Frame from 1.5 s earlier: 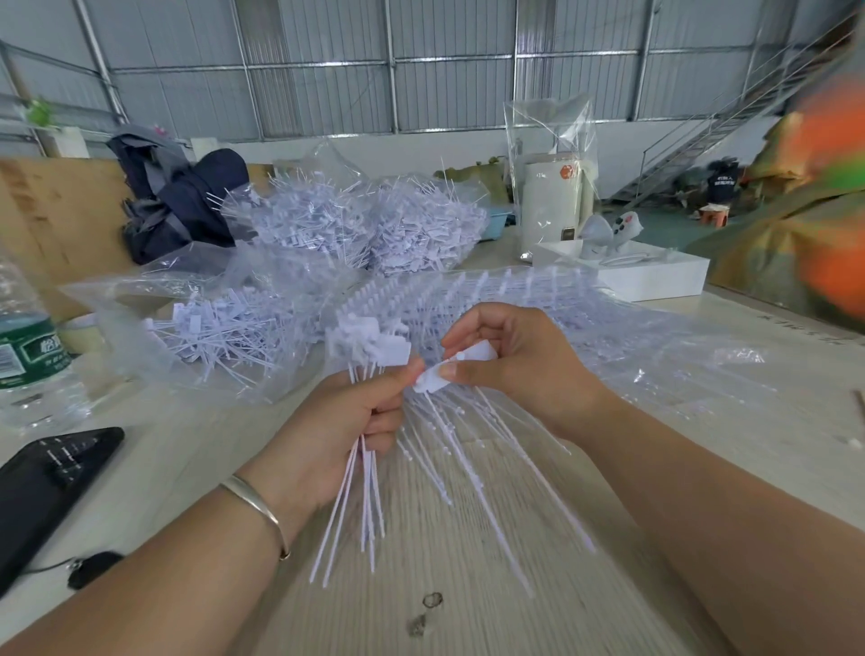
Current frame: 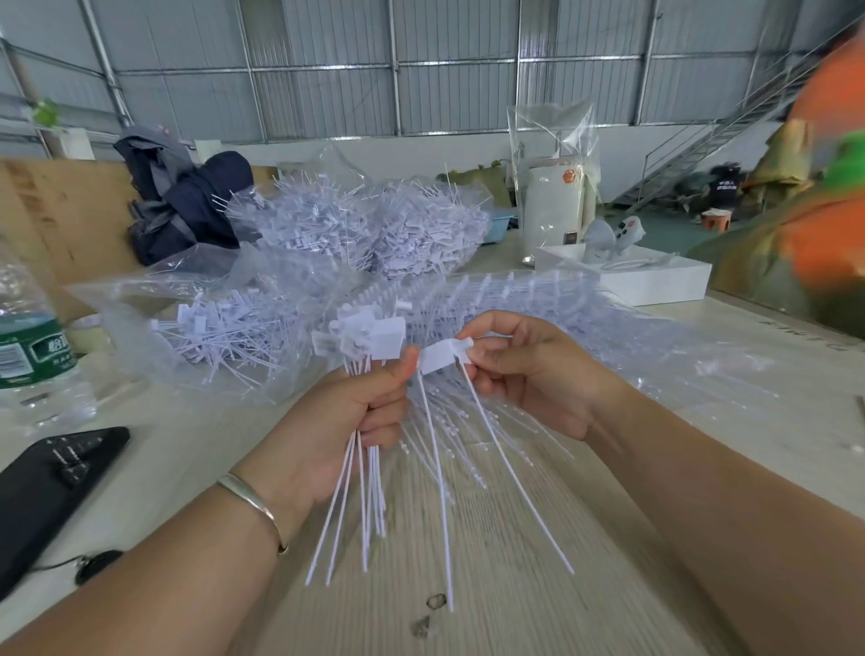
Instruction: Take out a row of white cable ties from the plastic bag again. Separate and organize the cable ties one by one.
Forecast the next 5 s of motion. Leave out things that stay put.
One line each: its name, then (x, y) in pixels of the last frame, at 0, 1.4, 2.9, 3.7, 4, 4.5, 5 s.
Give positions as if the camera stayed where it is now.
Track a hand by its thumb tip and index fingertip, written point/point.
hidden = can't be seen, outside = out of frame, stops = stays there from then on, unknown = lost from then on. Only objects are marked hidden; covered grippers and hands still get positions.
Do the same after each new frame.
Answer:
bunch of white cable ties: (359, 385) (363, 379) (186, 254) hidden hidden hidden hidden
left hand: (421, 353)/(386, 381) (399, 329)/(385, 371) (230, 333)/(291, 350) (343, 373)/(356, 344) (409, 438)/(428, 356) (363, 345)/(376, 351) (347, 333)/(364, 342)
right hand: (465, 358)/(461, 345) (429, 363)/(431, 340) (238, 278)/(247, 294) (326, 271)/(327, 276) (423, 301)/(404, 302) (454, 377)/(461, 400) (460, 358)/(458, 353)

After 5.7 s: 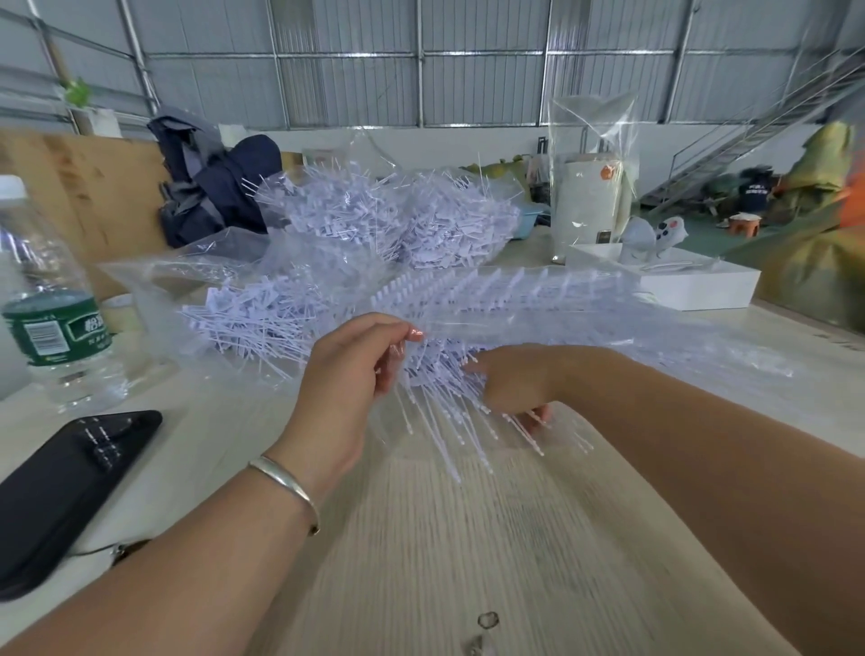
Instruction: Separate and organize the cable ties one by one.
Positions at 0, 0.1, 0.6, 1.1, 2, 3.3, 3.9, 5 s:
clear plastic bag of cable tie rows: (541, 325) (540, 322) (544, 322) (542, 321) (539, 329) (571, 322) stops
row of white cable ties: hidden hidden hidden (515, 392) (713, 485) (618, 387) (614, 386) (608, 383)
left hand: (402, 330)/(424, 335) (408, 332)/(431, 340) (428, 351)/(445, 327) (442, 376)/(458, 341) (449, 400)/(460, 367) (431, 373)/(435, 378) (443, 372)/(446, 366) (444, 357)/(427, 363)
right hand: (496, 389)/(459, 371) (491, 391)/(461, 377) (461, 381)/(465, 388) (471, 395)/(468, 369) (569, 451)/(524, 442) (486, 357)/(523, 366) (482, 355)/(520, 370) (488, 332)/(498, 359)

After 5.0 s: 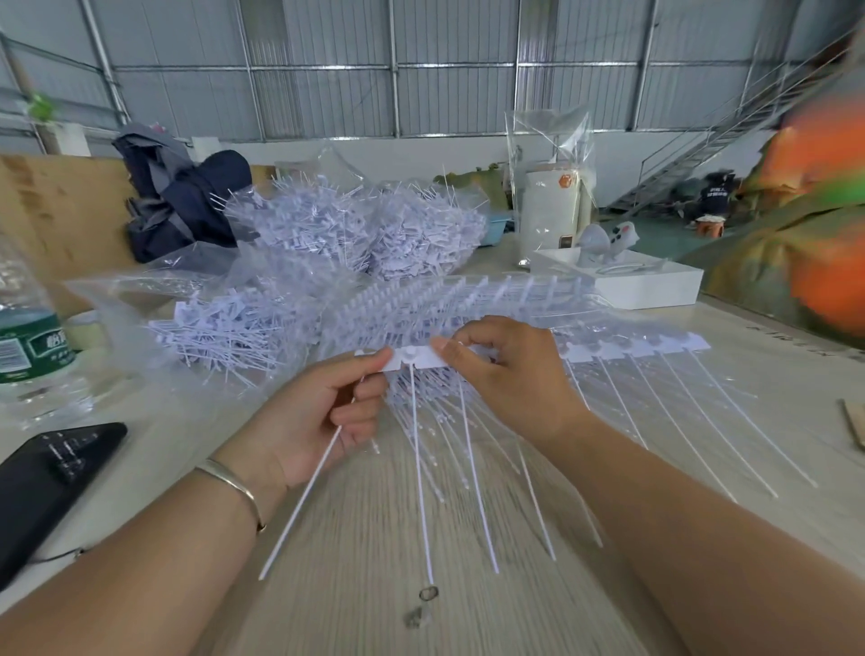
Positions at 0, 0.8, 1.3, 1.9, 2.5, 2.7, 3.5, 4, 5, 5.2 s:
row of white cable ties: (541, 376) (537, 377) (557, 383) (553, 384) (542, 378) (536, 377) (527, 393) (545, 381) (537, 388) (553, 385)
bunch of white cable ties: hidden (372, 390) (340, 384) (325, 387) (328, 379) (327, 380) (320, 380) (325, 381) (343, 388) (361, 412)
left hand: (392, 359)/(376, 365) (382, 394)/(359, 408) (403, 374)/(372, 370) (409, 361)/(392, 378) (388, 350)/(380, 365) (389, 353)/(380, 368) (395, 386)/(381, 398) (391, 355)/(381, 377) (422, 407)/(412, 400) (417, 440)/(403, 442)
right hand: (433, 334)/(445, 359) (418, 395)/(445, 407) (431, 345)/(466, 363) (448, 345)/(447, 354) (442, 324)/(499, 360) (447, 329)/(504, 362) (431, 382)/(497, 385) (452, 343)/(450, 362) (441, 346)/(495, 370) (451, 370)/(504, 381)

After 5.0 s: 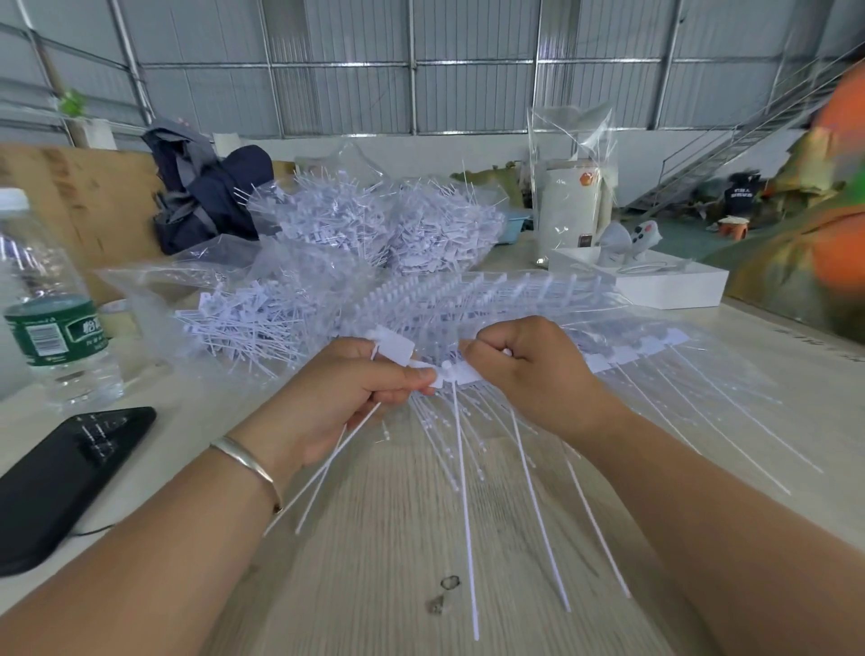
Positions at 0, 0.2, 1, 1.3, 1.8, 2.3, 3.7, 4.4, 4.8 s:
row of white cable ties: (561, 383) (576, 381) (575, 374) (559, 371) (544, 370) (542, 375) (545, 377) (529, 365) (523, 381)
bunch of white cable ties: (368, 377) (384, 402) (374, 364) (359, 362) (355, 360) (358, 358) (361, 369) (365, 359) (368, 371)
left hand: (445, 399)/(434, 392) (439, 432)/(425, 433) (429, 323)/(423, 358) (426, 351)/(417, 363) (418, 340)/(418, 355) (419, 349)/(408, 360) (400, 325)/(405, 355) (414, 353)/(412, 356) (419, 358)/(406, 355)
right hand: (463, 339)/(518, 364) (474, 364)/(528, 376) (481, 339)/(477, 354) (460, 326)/(477, 353) (464, 321)/(519, 352) (473, 327)/(518, 361) (456, 342)/(486, 354) (466, 331)/(524, 350) (469, 341)/(526, 363)

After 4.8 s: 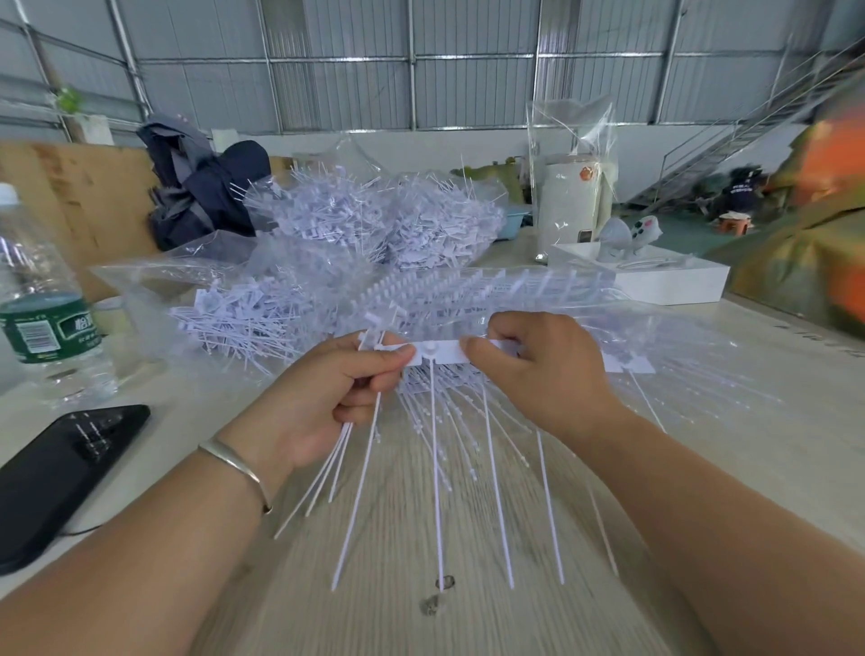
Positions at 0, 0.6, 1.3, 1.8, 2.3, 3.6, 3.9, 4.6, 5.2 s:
row of white cable ties: (520, 379) (533, 391) (512, 379) (506, 381) (486, 378) (493, 384) (492, 389) (485, 379) (485, 390)
bunch of white cable ties: (362, 368) (371, 381) (360, 365) (357, 365) (357, 369) (370, 371) (378, 374) (370, 366) (376, 362)
left hand: (414, 355)/(401, 352) (414, 396)/(410, 386) (404, 329)/(382, 357) (432, 362)/(411, 354) (413, 346)/(404, 357) (412, 337)/(402, 366) (432, 352)/(416, 369) (415, 354)/(405, 360) (421, 372)/(410, 363)
right hand: (466, 338)/(523, 360) (470, 385)/(520, 387) (453, 343)/(477, 354) (446, 347)/(465, 360) (462, 329)/(522, 365) (453, 350)/(497, 364) (445, 362)/(471, 363) (437, 346)/(511, 365) (480, 350)/(527, 380)

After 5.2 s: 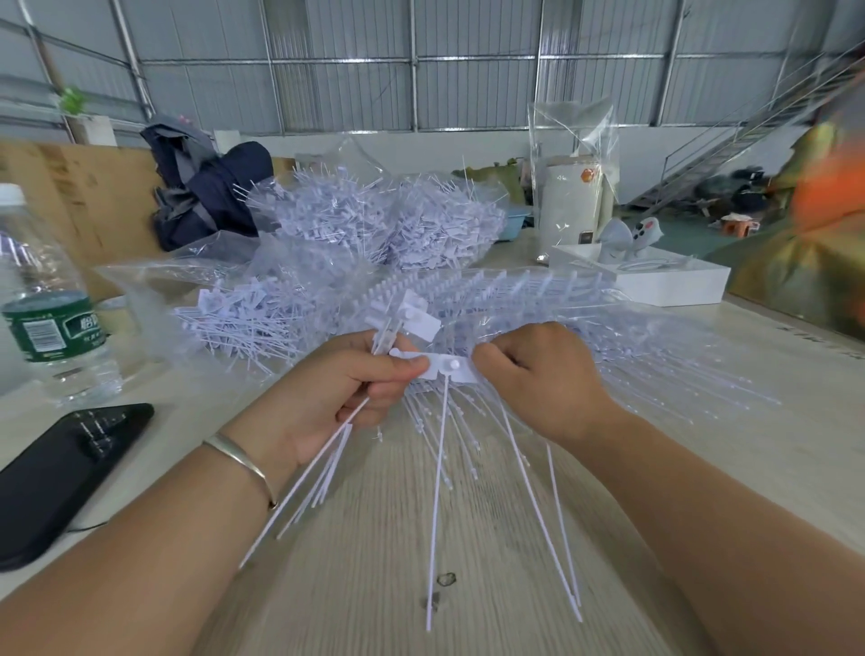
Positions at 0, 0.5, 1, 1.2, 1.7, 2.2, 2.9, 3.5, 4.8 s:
row of white cable ties: (487, 390) (501, 413) (496, 389) (485, 399) (464, 379) (465, 382) (468, 400) (485, 384) (449, 378)
bunch of white cable ties: (378, 361) (381, 379) (364, 372) (369, 371) (358, 364) (367, 369) (378, 368) (367, 373) (370, 366)
left hand: (423, 371)/(413, 362) (427, 415)/(408, 399) (421, 361)/(405, 373) (415, 329)/(412, 370) (419, 362)/(405, 361) (426, 354)/(427, 363) (436, 385)/(417, 383) (420, 365)/(412, 367) (429, 351)/(394, 370)
right hand: (482, 350)/(529, 379) (474, 385)/(522, 393) (460, 346)/(512, 379) (447, 361)/(485, 376) (459, 341)/(482, 363) (460, 338)/(515, 362) (468, 380)/(521, 385) (467, 350)/(516, 366) (468, 324)/(498, 366)

